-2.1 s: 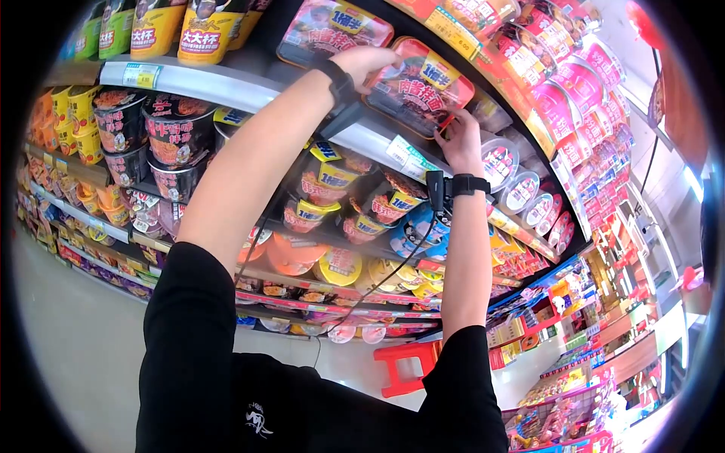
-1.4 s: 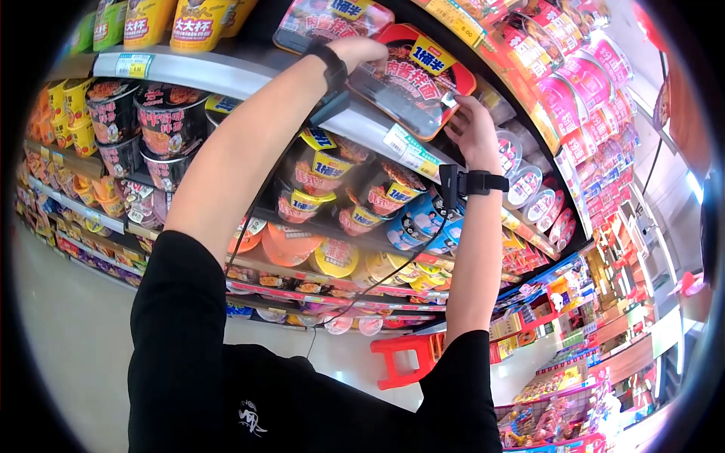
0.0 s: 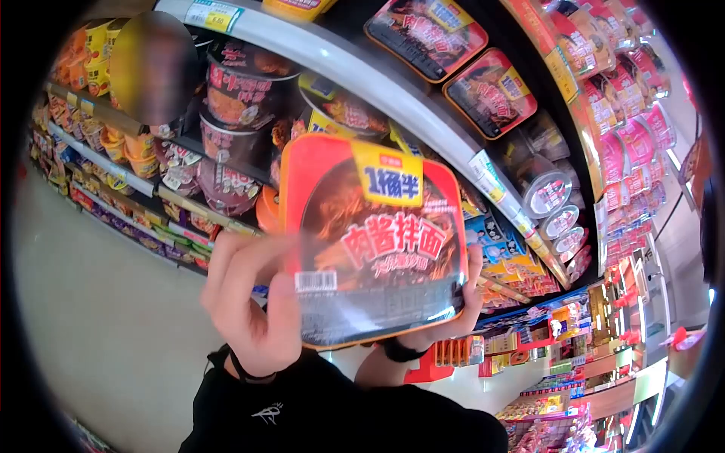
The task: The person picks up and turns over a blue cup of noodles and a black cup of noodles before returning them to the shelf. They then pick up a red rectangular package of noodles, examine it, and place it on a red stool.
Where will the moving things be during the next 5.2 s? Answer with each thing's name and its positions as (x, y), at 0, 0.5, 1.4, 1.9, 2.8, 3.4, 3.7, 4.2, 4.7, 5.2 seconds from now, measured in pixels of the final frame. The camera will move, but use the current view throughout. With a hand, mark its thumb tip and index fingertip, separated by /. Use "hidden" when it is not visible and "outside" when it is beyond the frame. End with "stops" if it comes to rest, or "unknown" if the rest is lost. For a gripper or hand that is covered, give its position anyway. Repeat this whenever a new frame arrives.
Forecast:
red rectangular noodle package: (376, 240) (416, 269) (492, 373) (506, 368) (496, 355) (485, 349) (484, 349) (488, 349) (505, 353) (524, 350)
left hand: (289, 270)/(289, 241) (358, 276)/(356, 251) (482, 374)/(481, 356) (500, 366)/(496, 352) (486, 355)/(485, 344) (477, 352)/(472, 342) (476, 353)/(474, 345) (483, 354)/(480, 349) (497, 347)/(494, 346) (519, 358)/(516, 346)
right hand: (476, 287)/(470, 242) (481, 311)/(476, 278) (509, 385)/(508, 375) (517, 380)/(516, 373) (508, 362)/(502, 361) (497, 353)/(493, 351) (493, 355)/(491, 354) (495, 356)/(492, 354) (518, 356)/(514, 357) (534, 351)/(532, 347)

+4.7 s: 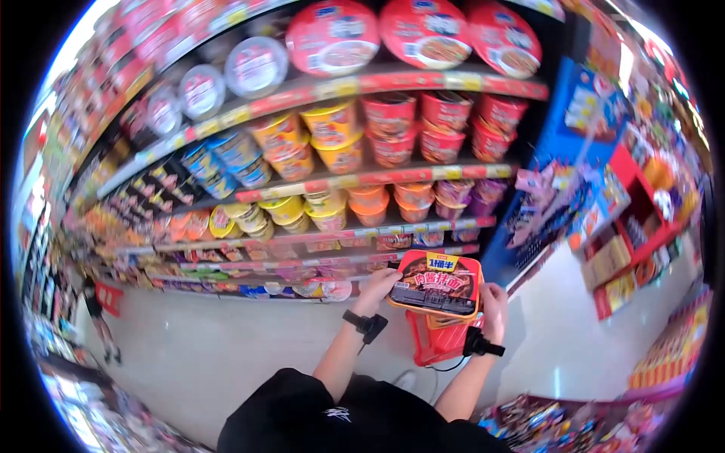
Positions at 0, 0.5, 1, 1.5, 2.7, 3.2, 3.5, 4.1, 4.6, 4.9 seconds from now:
red rectangular noodle package: (436, 283) (347, 260) (212, 246) (152, 260) (135, 195) (111, 188) (106, 169) (120, 138) (132, 128) (131, 129)
left hand: (398, 274)/(403, 275) (296, 276)/(302, 254) (186, 292)/(177, 253) (141, 300)/(132, 284) (119, 226)/(114, 212) (97, 218)/(95, 199) (92, 198)/(94, 180) (106, 168)/(108, 156) (120, 149)/(122, 146) (119, 142)/(124, 139)
right hand: (483, 283)/(478, 287) (401, 259)/(397, 252) (230, 263)/(233, 223) (159, 267)/(161, 237) (138, 209)/(146, 185) (106, 203)/(112, 183) (103, 188)/(104, 168) (119, 156)/(124, 138) (123, 140)/(130, 137) (120, 143)/(129, 138)

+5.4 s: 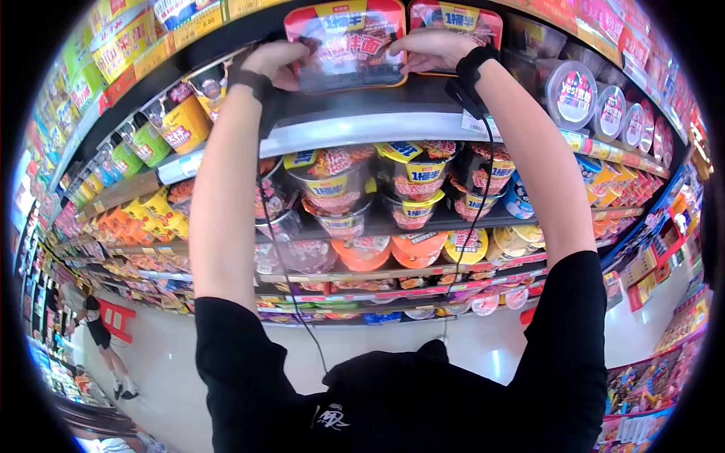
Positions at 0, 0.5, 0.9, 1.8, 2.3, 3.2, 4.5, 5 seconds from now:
red rectangular noodle package: (346, 45) (346, 47) (360, 45) stops
red rectangular noodle package: hidden hidden hidden (612, 289) (612, 289) (612, 289) (617, 273) (569, 338)
left hand: (314, 48)/(308, 54) (317, 45)/(314, 51) (324, 82)/(334, 72) (353, 407)/(350, 406) (450, 417)/(445, 418) (546, 329)/(544, 330) (600, 274)/(595, 272) (533, 365)/(529, 364)
right hand: (388, 50)/(394, 53) (391, 47)/(406, 51) (424, 56)/(426, 58) (474, 358)/(473, 349) (548, 379)/(544, 376) (631, 334)/(629, 333) (629, 275)/(628, 276) (593, 317)/(592, 315)

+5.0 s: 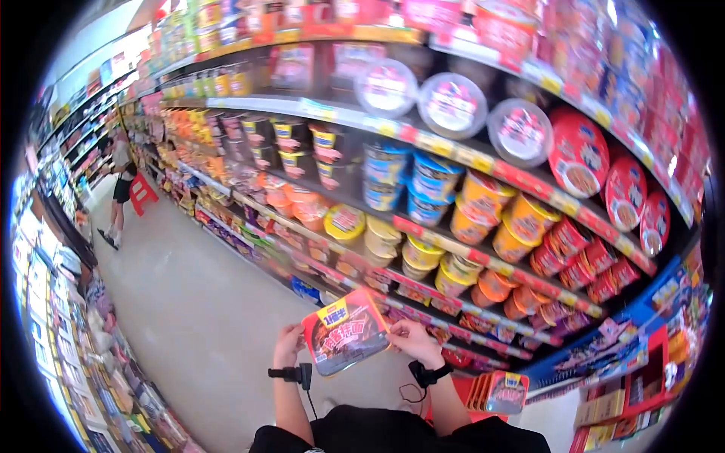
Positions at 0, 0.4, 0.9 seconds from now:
red rectangular noodle package: (346, 331) (280, 298) (269, 200)
left hand: (301, 324)/(303, 325) (240, 291)/(244, 291) (229, 183)/(230, 179)
right hand: (388, 336)/(391, 335) (328, 306)/(330, 305) (319, 232)/(322, 228)

